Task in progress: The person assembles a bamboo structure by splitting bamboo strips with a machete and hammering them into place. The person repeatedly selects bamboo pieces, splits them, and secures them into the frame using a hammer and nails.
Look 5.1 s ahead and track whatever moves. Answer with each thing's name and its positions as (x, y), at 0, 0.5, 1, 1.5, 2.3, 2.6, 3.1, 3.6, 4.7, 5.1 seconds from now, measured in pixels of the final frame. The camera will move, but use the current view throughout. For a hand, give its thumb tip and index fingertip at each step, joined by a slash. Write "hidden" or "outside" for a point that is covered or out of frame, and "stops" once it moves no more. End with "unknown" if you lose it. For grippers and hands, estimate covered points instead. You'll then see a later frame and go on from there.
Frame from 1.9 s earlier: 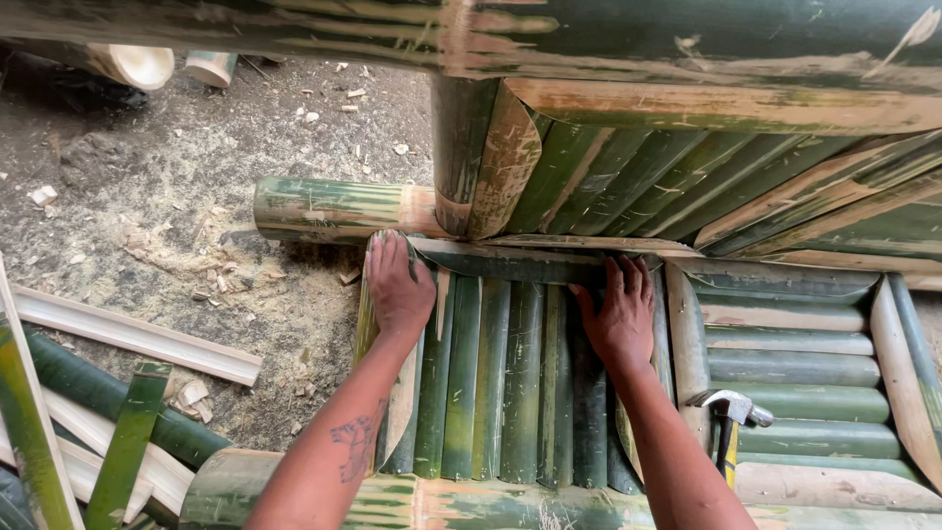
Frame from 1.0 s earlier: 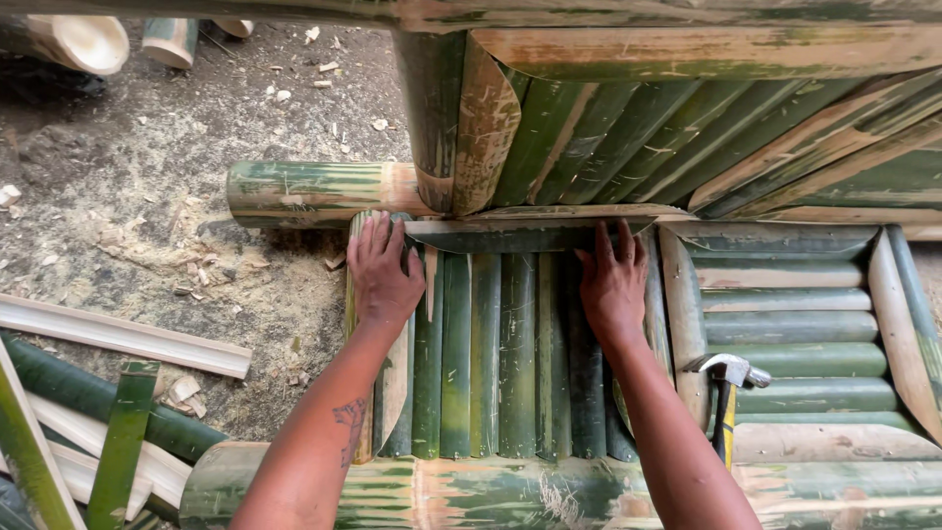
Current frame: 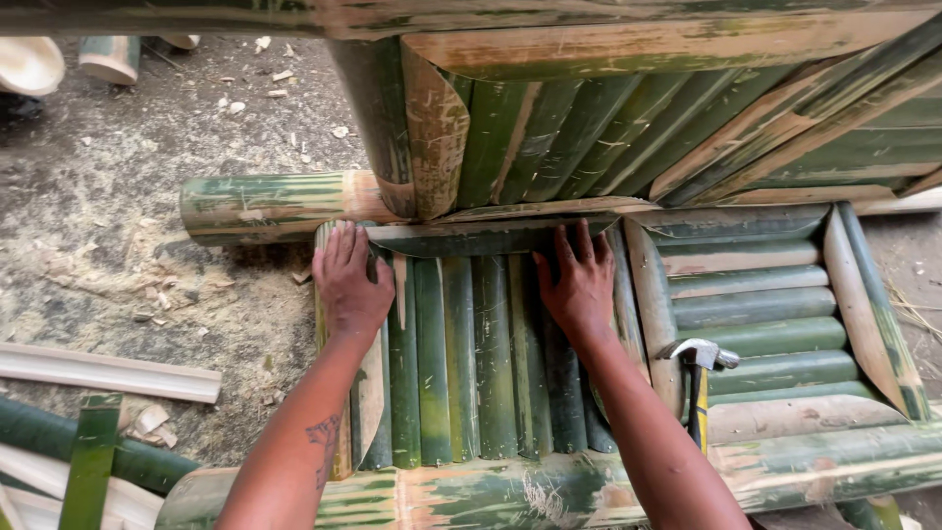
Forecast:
right hand: (538, 257)/(560, 226) (540, 259)/(564, 224) (531, 265)/(568, 221) (527, 265)/(542, 221) (527, 257)/(535, 220) (532, 259)/(546, 214) (522, 259)/(547, 214) (479, 257)/(485, 213) (485, 260)/(495, 225) (482, 254)/(489, 221)

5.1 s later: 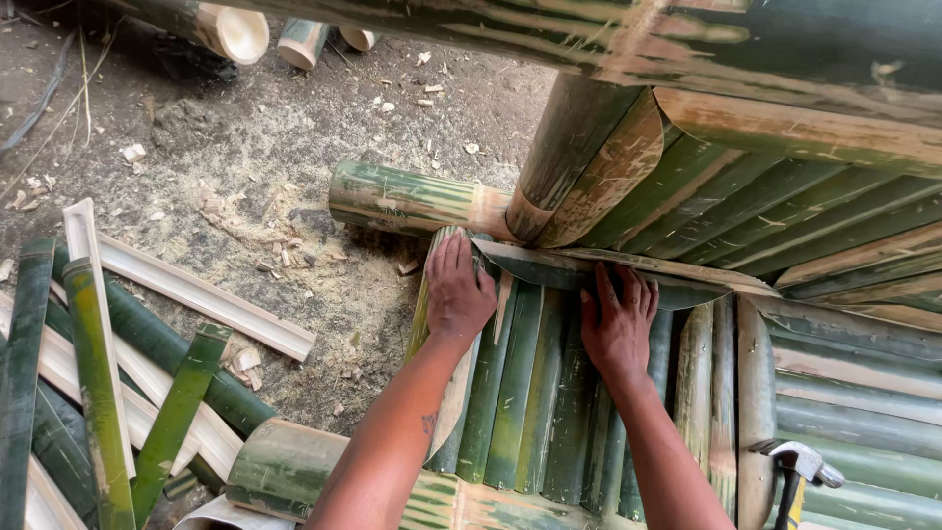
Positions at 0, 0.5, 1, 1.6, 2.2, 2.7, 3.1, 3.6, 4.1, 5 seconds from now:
tapered green bamboo strip: (586, 275) (584, 273) (583, 276) (580, 276) (579, 277) (611, 292) (611, 292) (611, 292) (580, 286) (605, 276)
machete with black and blue handle: hidden hidden hidden hidden hidden hidden outside outside (633, 490) (562, 366)
left hand: (482, 272)/(461, 234) (482, 269)/(459, 231) (483, 271)/(463, 232) (484, 272)/(461, 232) (525, 301)/(531, 261) (581, 376)/(608, 347) outside outside (507, 281)/(500, 259) (534, 271)/(530, 240)
right hand: (586, 294)/(602, 265) (584, 295)/(600, 264) (585, 301)/(599, 268) (585, 301)/(598, 269) (586, 305)/(607, 266) outside/(722, 503) outside outside outside/(656, 445) (563, 391)/(590, 333)

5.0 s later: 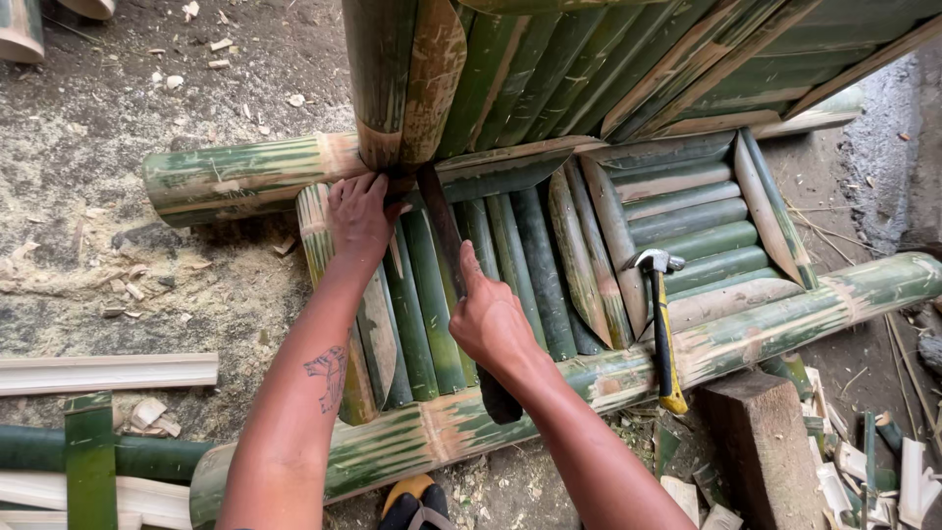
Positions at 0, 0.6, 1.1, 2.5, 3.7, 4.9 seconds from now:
tapered green bamboo strip: (471, 180) (479, 177) (508, 186) (871, 516) outside outside
machete with black and blue handle: (461, 280) (469, 292) (764, 399) (924, 523) outside (875, 516)
left hand: (403, 204)/(385, 174) (406, 199)/(392, 174) (445, 209)/(432, 191) outside/(927, 524) outside outside
right hand: (470, 302)/(473, 238) (476, 315)/(476, 239) (771, 478)/(777, 370) outside outside outside

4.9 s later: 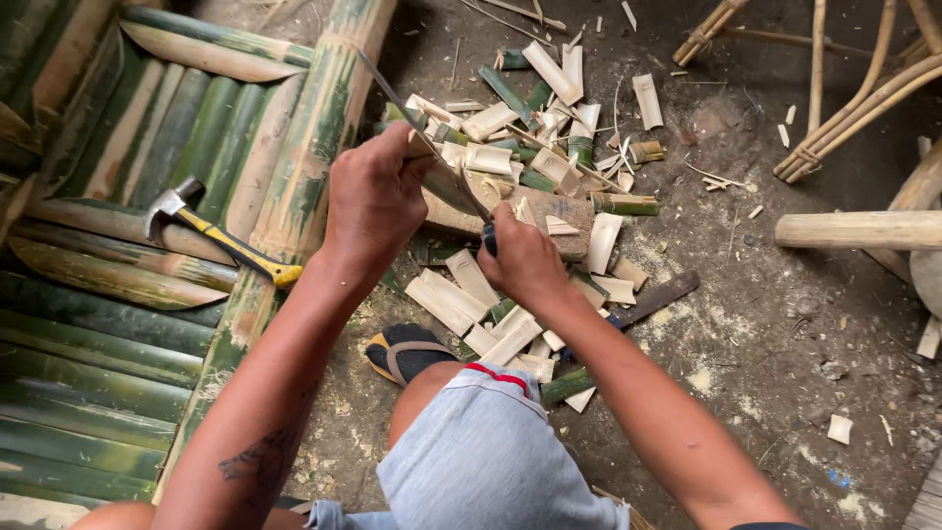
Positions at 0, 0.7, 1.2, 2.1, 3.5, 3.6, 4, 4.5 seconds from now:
tapered green bamboo strip: (445, 177) (429, 191) (468, 252) (443, 251) (348, 230) (284, 252) (64, 409) outside
machete with black and blue handle: (445, 165) (487, 231) (437, 237) (498, 276) (477, 244) (470, 256) (408, 261) hidden
left hand: (417, 161)/(417, 149) (414, 179)/(408, 170) (446, 290)/(438, 275) (424, 284)/(416, 275) (295, 212)/(282, 209) (178, 225)/(177, 226) outside outside
right hand: (481, 240)/(496, 223) (495, 273)/(502, 271) (503, 328)/(511, 305) (495, 311)/(500, 287) (501, 308)/(513, 285) (496, 315)/(509, 284) (266, 335)/(212, 293) outside

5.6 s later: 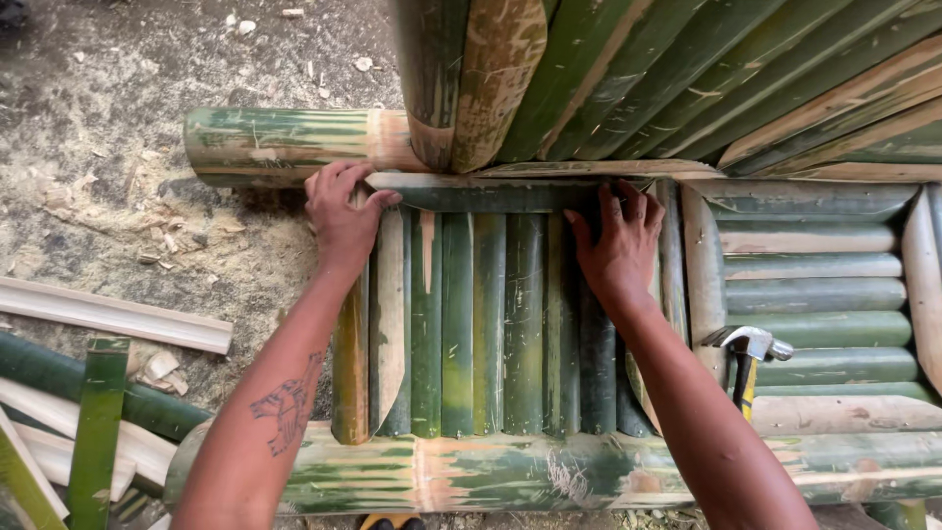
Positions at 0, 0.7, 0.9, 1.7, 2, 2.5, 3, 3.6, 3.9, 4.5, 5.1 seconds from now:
tapered green bamboo strip: (500, 194) (504, 198) (508, 225) outside outside outside outside outside outside outside outside
left hand: (398, 200)/(370, 171) (398, 208)/(369, 175) (418, 234)/(401, 208) (796, 524)/(785, 517) (795, 529)/outside (779, 525)/outside (771, 527)/outside (772, 523)/outside (771, 524)/outside (773, 524)/outside (770, 524)/outside
right hand: (570, 214)/(602, 186) (562, 218)/(596, 180) (584, 238)/(625, 202) outside outside outside outside outside outside outside outside

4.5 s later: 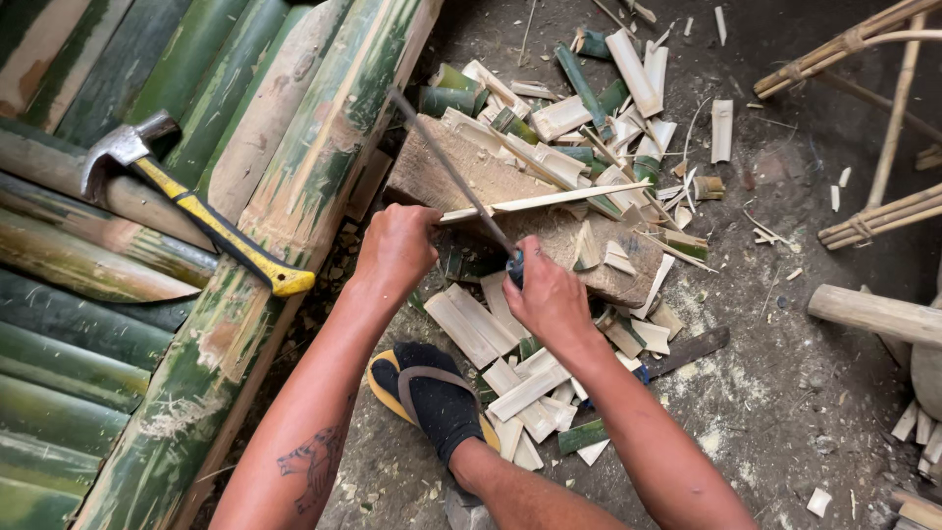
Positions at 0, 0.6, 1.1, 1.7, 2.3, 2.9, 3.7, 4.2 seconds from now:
tapered green bamboo strip: (533, 202) (538, 196) (531, 195) (525, 195) (521, 197) (389, 188) outside outside
machete with black and blue handle: (471, 196) (535, 224) (572, 209) (556, 206) (517, 198) (540, 255) hidden hidden
left hand: (416, 239)/(437, 221) (419, 238)/(438, 214) (413, 245)/(437, 221) (419, 249)/(434, 228) (412, 256)/(430, 228) (290, 252)/(303, 263) outside outside
right hand: (507, 276)/(523, 249) (532, 270)/(536, 269) (548, 250)/(550, 249) (532, 248)/(534, 249) (522, 256)/(530, 246) (521, 338)/(558, 304) outside outside

